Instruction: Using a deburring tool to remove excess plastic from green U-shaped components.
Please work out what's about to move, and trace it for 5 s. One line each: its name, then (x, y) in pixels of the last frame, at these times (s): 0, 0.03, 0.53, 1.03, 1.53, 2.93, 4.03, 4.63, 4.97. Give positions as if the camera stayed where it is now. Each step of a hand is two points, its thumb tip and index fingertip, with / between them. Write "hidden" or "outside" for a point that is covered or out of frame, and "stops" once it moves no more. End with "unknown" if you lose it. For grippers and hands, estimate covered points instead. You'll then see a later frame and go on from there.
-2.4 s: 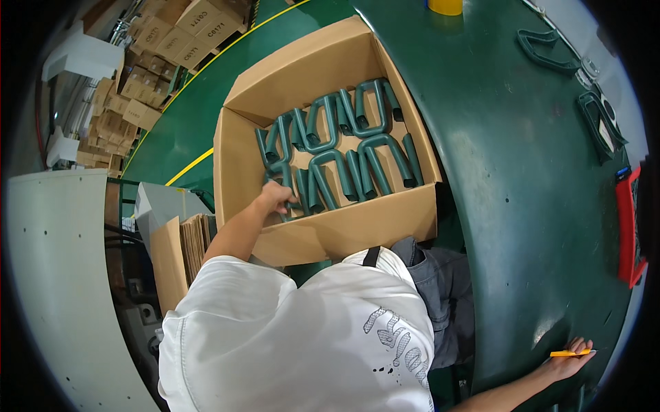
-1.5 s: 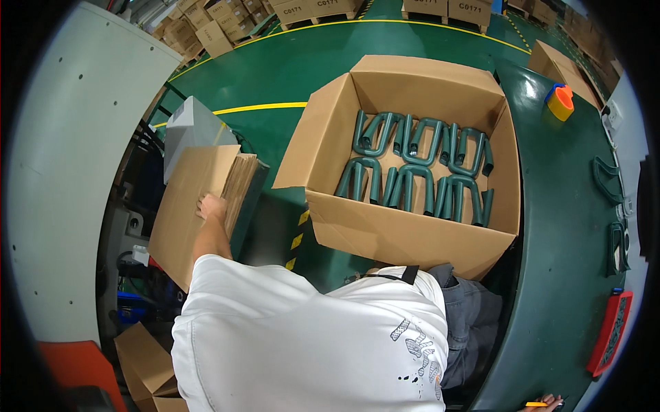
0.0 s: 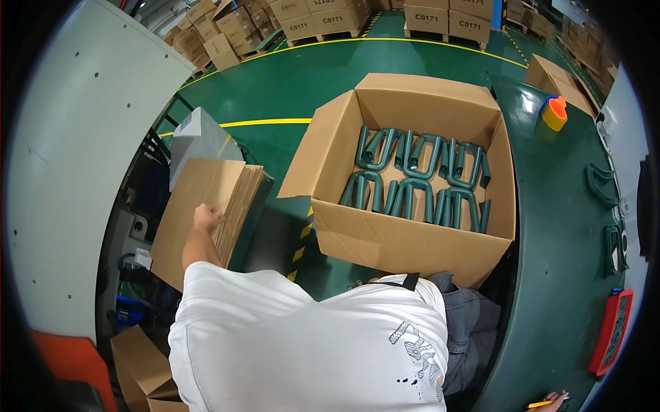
yellow deburring tool: (543, 403) (543, 403) (543, 402) (539, 403) (534, 403) (529, 399) (567, 371) (556, 357) (558, 361)
flat cardboard sheet: (193, 216) (193, 216) (188, 218) (265, 122) (431, 162) (465, 180) stops
green U-shaped plastic component: hidden hidden hidden outside outside (547, 384) (571, 321) (575, 319) (579, 332)
left hand: (223, 211)/(214, 213) (223, 212)/(213, 214) (209, 206)/(208, 208) (279, 136)/(284, 126) (429, 205)/(436, 206) (574, 333)/(569, 331) (588, 292)/(586, 295) (594, 301)/(596, 294) (590, 315)/(599, 296)
right hand: (566, 392)/(563, 393) (566, 392)/(563, 393) (567, 391)/(563, 391) (562, 392)/(563, 386) (560, 393)/(555, 389) (533, 379)/(541, 382) (578, 356)/(576, 356) (573, 342)/(569, 345) (573, 343)/(568, 344)

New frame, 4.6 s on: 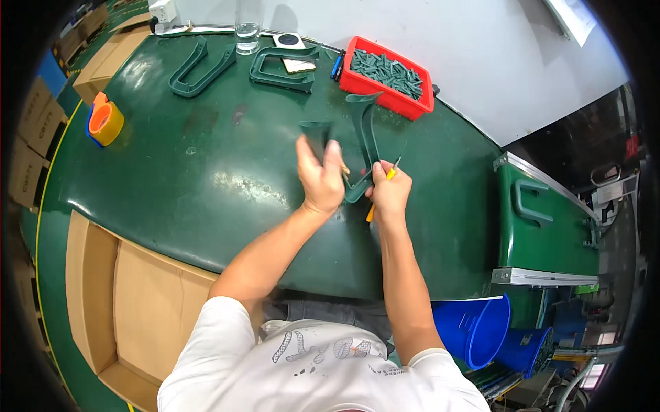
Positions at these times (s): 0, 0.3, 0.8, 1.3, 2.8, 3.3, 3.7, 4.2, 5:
yellow deburring tool: (384, 187) (390, 190) (440, 218) (384, 188) (394, 196) (393, 195) (396, 195) (394, 200) (405, 190)
green U-shaped plastic component: (345, 154) (365, 150) (335, 145) (362, 147) (339, 127) (341, 129) (316, 122) (317, 127) (338, 141)
left hand: (337, 146)/(328, 135) (353, 158)/(334, 131) (314, 125)/(309, 120) (342, 141)/(343, 121) (353, 177)/(347, 165) (353, 178)/(346, 166) (351, 181)/(347, 157) (350, 186)/(350, 162) (363, 205)/(366, 179)
right hand: (374, 164)/(376, 162) (377, 166)/(374, 169) (431, 196)/(424, 182) (368, 169)/(362, 175) (375, 186)/(379, 186) (377, 182)/(381, 184) (384, 189)/(385, 187) (380, 194)/(383, 193) (397, 178)/(392, 182)

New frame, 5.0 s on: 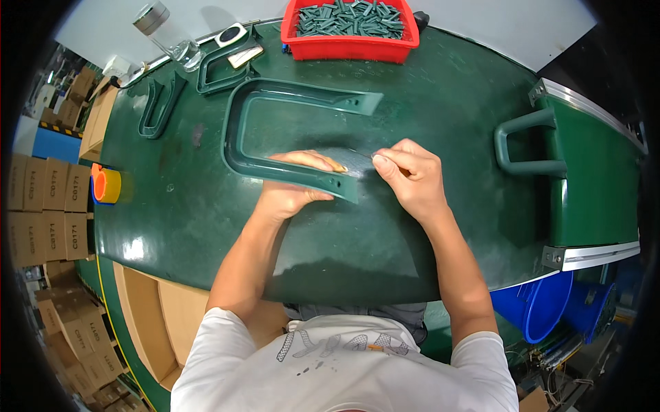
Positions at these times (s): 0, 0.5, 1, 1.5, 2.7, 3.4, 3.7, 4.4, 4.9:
yellow deburring tool: (394, 168) (386, 192) (391, 177) (389, 191) (417, 154) (427, 175) (426, 174) (445, 164) (444, 156)
green U-shaped plastic component: (284, 134) (270, 127) (271, 128) (271, 128) (292, 137) (296, 142) (297, 142) (259, 115) (147, 304)
left hand: (336, 202)/(331, 169) (325, 192)/(318, 158) (324, 193)/(317, 158) (323, 194)/(316, 160) (337, 214)/(334, 177) (332, 223)/(333, 187) (331, 224)/(332, 188) (312, 146)/(298, 135) (165, 296)/(168, 302)
right hand: (376, 156)/(378, 159) (360, 187)/(378, 203) (371, 170)/(373, 174) (362, 185)/(389, 201) (398, 140)/(401, 133) (420, 136)/(409, 164) (418, 139)/(409, 166) (454, 119)/(435, 127) (449, 114)/(430, 122)

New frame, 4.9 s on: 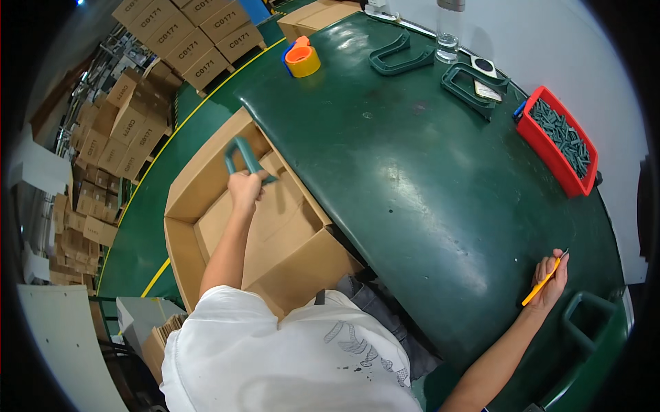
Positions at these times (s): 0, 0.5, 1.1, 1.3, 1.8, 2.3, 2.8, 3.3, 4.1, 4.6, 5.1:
yellow deburring tool: (543, 280) (546, 280) (558, 303) (561, 300) (519, 274) (514, 251) (514, 259) (505, 282) (507, 265) (530, 259) (516, 268)
green U-shaped plastic component: (245, 162) (264, 166) (263, 175) stops
green U-shaped plastic component: (586, 319) (586, 319) (573, 306) (576, 293) (503, 208) (491, 195) (508, 201) (491, 174) (522, 206) (506, 150) (519, 170)
left hand: (264, 173)/(261, 179) (282, 157)/(284, 164) (338, 126)/(346, 119) (451, 172)/(460, 173) (494, 179)/(492, 185) (489, 179)/(485, 180) (498, 207)/(494, 202) (485, 169)/(481, 168) (493, 194)/(513, 173) (498, 214)/(500, 202) (496, 230)/(496, 213)
right hand: (568, 256)/(555, 250) (567, 257)/(556, 250) (557, 289)/(562, 295) (558, 290)/(564, 295) (519, 246)/(526, 238) (507, 229)/(512, 226) (512, 228)/(508, 234) (510, 255)/(505, 257) (506, 235)/(498, 228) (527, 241)/(530, 239) (509, 249)/(514, 251)

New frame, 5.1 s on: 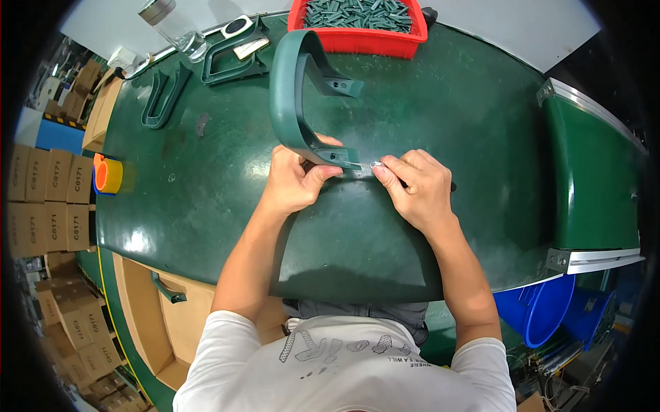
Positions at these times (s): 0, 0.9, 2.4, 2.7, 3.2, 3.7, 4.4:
yellow deburring tool: (404, 177) (410, 175) (408, 182) (406, 172) (404, 190) (402, 196) (404, 176)
green U-shaped plastic component: (306, 100) (284, 103) (279, 119) (309, 142) (286, 121) stops
left hand: (345, 170)/(335, 150) (341, 168)/(326, 140) (340, 194)/(325, 153) (354, 219)/(346, 177) (343, 201)/(331, 161) (341, 194)/(326, 154) (333, 167)/(320, 140)
right hand: (379, 169)/(388, 164) (385, 164)/(390, 160) (379, 175)/(386, 177) (383, 162)/(387, 165) (379, 183)/(394, 204) (376, 191)/(393, 204) (380, 172)/(388, 162)

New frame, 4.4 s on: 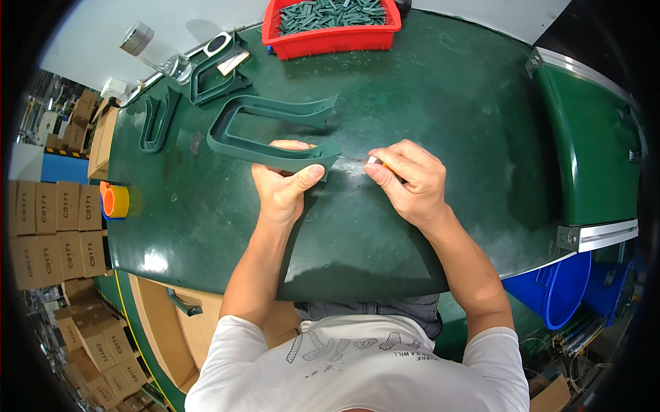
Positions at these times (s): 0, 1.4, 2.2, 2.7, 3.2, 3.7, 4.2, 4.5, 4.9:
yellow deburring tool: (392, 169) (420, 149) (465, 128) (430, 173) (429, 172) (440, 165) (451, 146) stops
green U-shaped plastic component: (266, 132) (287, 136) (305, 152) (295, 142) (295, 142) (265, 120) (142, 297) (194, 308) (201, 305)
left hand: (319, 170)/(304, 144) (338, 213)/(327, 175) (345, 238)/(339, 200) (334, 224)/(327, 184) (334, 224)/(327, 183) (332, 161)/(318, 143) (172, 284)/(167, 295) (191, 333)/(189, 328) (185, 320)/(183, 321)
right hand: (366, 168)/(373, 157) (399, 135)/(402, 130) (455, 103)/(452, 110) (419, 127)/(412, 159) (418, 127)/(412, 158) (437, 118)/(423, 137) (449, 101)/(433, 115) stops

